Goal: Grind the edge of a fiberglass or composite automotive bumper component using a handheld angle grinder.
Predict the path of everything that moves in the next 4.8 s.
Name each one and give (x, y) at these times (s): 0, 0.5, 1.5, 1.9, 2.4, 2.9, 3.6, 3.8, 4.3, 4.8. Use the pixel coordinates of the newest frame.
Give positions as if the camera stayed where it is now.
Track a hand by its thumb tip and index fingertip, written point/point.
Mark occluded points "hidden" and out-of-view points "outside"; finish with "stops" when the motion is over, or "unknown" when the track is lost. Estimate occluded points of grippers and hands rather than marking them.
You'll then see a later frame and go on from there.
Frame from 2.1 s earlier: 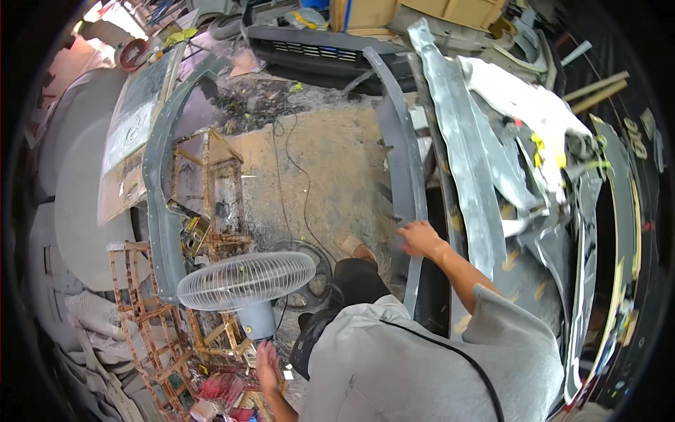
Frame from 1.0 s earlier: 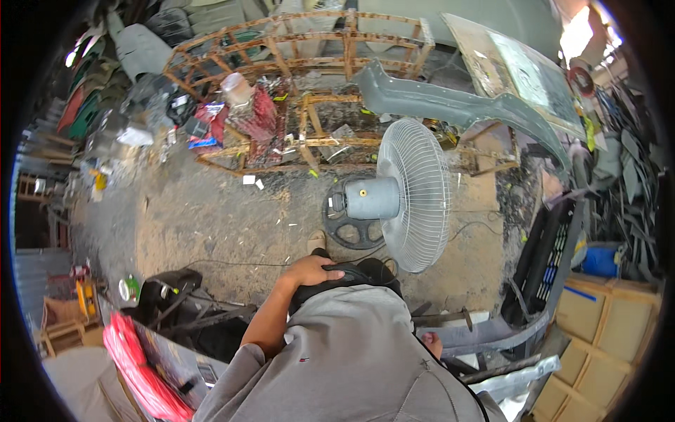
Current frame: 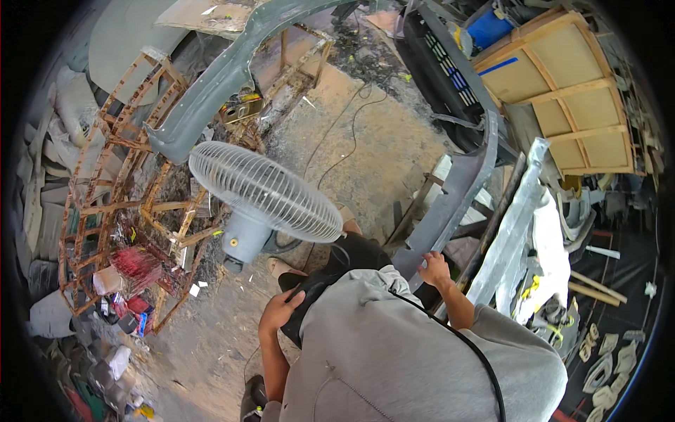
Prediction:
gray-green fiberglass bumper: (232, 65) (232, 65) (232, 65) (232, 65) (232, 65) (309, 24) outside outside hidden hidden
left hand: (304, 295)/(302, 289) (328, 301)/(323, 294) (354, 251)/(354, 249) (309, 154)/(310, 158) (232, 40)/(228, 55) (252, 50)/(242, 57) outside/(231, 7) outside unknown
right hand: (418, 270)/(422, 257) (433, 254)/(429, 247) (434, 150)/(433, 151) (429, 99)/(427, 101) (357, 8)/(354, 19) (339, 14)/(337, 13) outside outside unknown

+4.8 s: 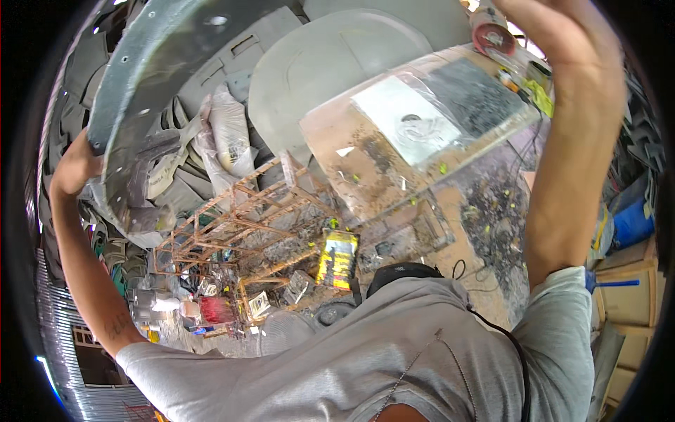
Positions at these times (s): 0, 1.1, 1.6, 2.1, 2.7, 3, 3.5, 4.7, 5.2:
gray-green fiberglass bumper: (158, 42) (422, 168) (420, 170) (435, 166) stops
orange angle grinder with yellow disc: (510, 83) (510, 83) (510, 83) (510, 83) (510, 83) (510, 83) (509, 84) (556, 79) (555, 86)
left hand: (108, 157)/(109, 124) (284, 234)/(284, 223) (282, 215)/(267, 210) (381, 163)/(371, 174) (403, 201)/(394, 206) (418, 207)/(407, 214) (556, 300)/(558, 302) (563, 120)/(550, 103) (561, 126)/(550, 111)

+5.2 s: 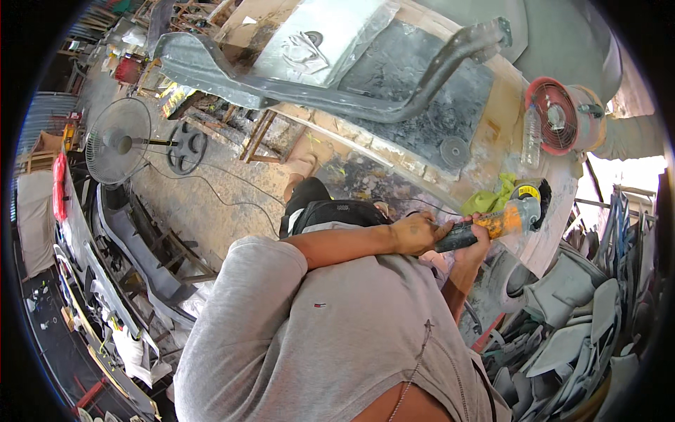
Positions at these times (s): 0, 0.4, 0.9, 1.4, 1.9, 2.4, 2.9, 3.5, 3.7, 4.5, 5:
orange angle grinder with yellow disc: (490, 224) (409, 169) (341, 156) (298, 143) (310, 143) (316, 144) (295, 139) (245, 115) (239, 113) (269, 121) (303, 147)
left hand: (429, 247)/(448, 221) (352, 210)/(367, 182) (264, 92)/(268, 79) (267, 98)/(273, 84) (267, 98)/(272, 85) (208, 107)/(204, 117) (201, 191)/(202, 199) (200, 171)/(203, 177) (200, 184)/(202, 190) (211, 165)/(213, 170) (216, 152)/(218, 157)
right hand: (475, 226)/(483, 213) (401, 188)/(419, 172) (333, 183)/(349, 166) (292, 168)/(304, 155) (306, 157)/(318, 151) (309, 161)/(320, 155) (291, 161)/(302, 155) (246, 140)/(259, 129) (242, 137)/(256, 124) (265, 147)/(280, 136) (294, 177)/(308, 164)

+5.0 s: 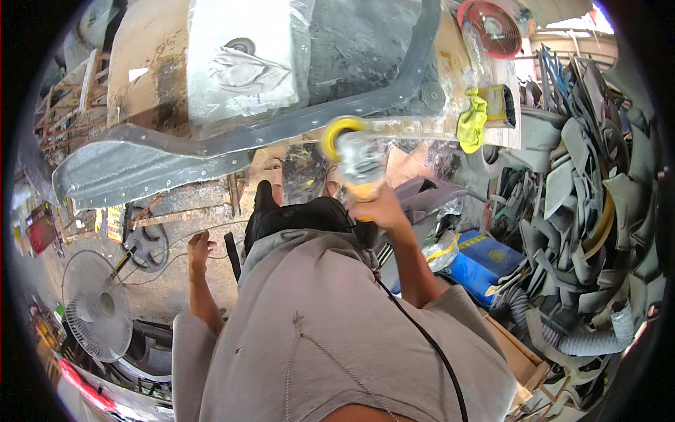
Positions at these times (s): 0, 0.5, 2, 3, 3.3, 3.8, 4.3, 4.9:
orange angle grinder with yellow disc: (361, 181) (373, 168) (373, 160) (218, 172) (183, 157) (261, 176) (383, 165) (442, 118)
left hand: (206, 231)/(209, 234) (214, 262)/(215, 264) (239, 259)/(241, 260) (214, 272)/(219, 270) (229, 282)/(235, 281) (230, 277)/(234, 274) (219, 261)/(222, 260) (302, 129)/(290, 118)
right hand: (354, 208)/(353, 188) (367, 194)/(364, 174) (371, 181)/(367, 168) (222, 202)/(220, 171) (188, 188)/(185, 162) (270, 202)/(264, 174) (384, 190)/(381, 172) (438, 137)/(434, 122)

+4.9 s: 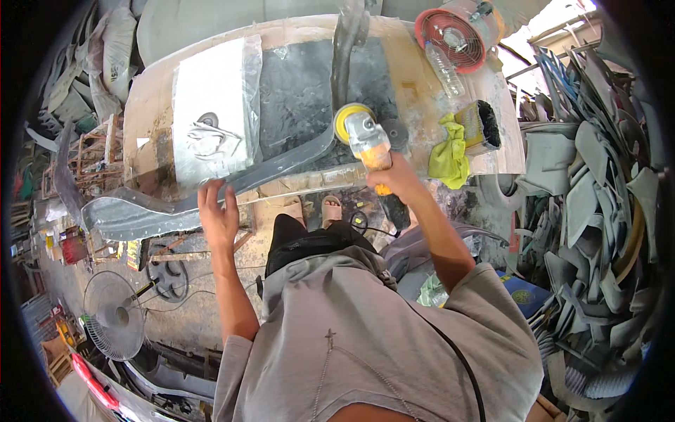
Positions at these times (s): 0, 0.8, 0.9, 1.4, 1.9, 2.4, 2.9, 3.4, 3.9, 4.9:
orange angle grinder with yellow disc: (376, 158) (375, 139) (379, 126) (383, 80) (384, 117) (374, 195) (367, 195) (362, 182) (336, 195) (231, 220)
left hand: (231, 192)/(223, 184) (254, 180)/(245, 172) (255, 181)/(246, 173) (256, 182)/(245, 172) (255, 181)/(245, 171) (253, 181)/(244, 171) (250, 179)/(242, 172) (238, 212)/(232, 203) (274, 349)/(278, 352) (256, 271)/(261, 265)
right hand: (370, 180)/(370, 164) (369, 168)/(369, 150) (372, 155)/(373, 133) (378, 92)/(380, 90) (380, 142)/(379, 124) (371, 219)/(371, 203) (359, 216)/(364, 200) (358, 208)/(354, 194) (340, 214)/(338, 191) (238, 241)/(236, 217)

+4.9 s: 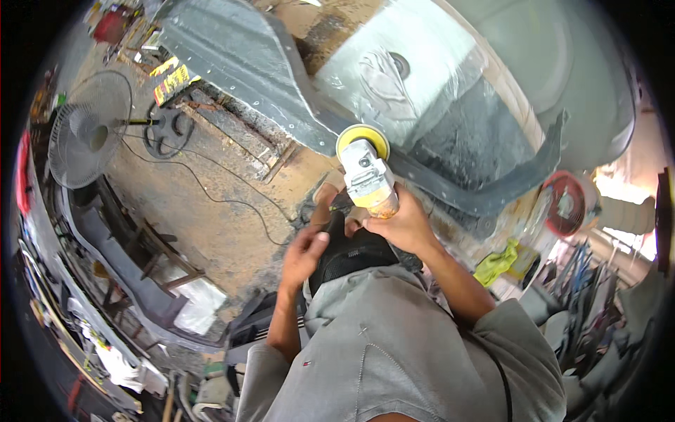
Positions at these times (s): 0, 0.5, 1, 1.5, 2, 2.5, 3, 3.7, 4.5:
orange angle grinder with yellow disc: (374, 192) (300, 109) (366, 62) (545, 236) (571, 216) (578, 185) (581, 163) (559, 220) (471, 258)
left hand: (321, 237)/(321, 231) (338, 170)/(348, 151) (391, 113)/(384, 110) (480, 214)/(471, 179) (455, 179)/(430, 168) (442, 172)/(424, 165) (440, 171)/(425, 169) (440, 169)/(425, 163) (256, 213)/(255, 218)
right hand: (368, 221)/(378, 192) (283, 138)/(300, 113) (337, 63)/(351, 60) (534, 240)/(537, 226) (569, 214)/(565, 208) (577, 182)/(572, 179) (578, 154)/(574, 156) (553, 235)/(551, 214) (461, 276)/(476, 256)

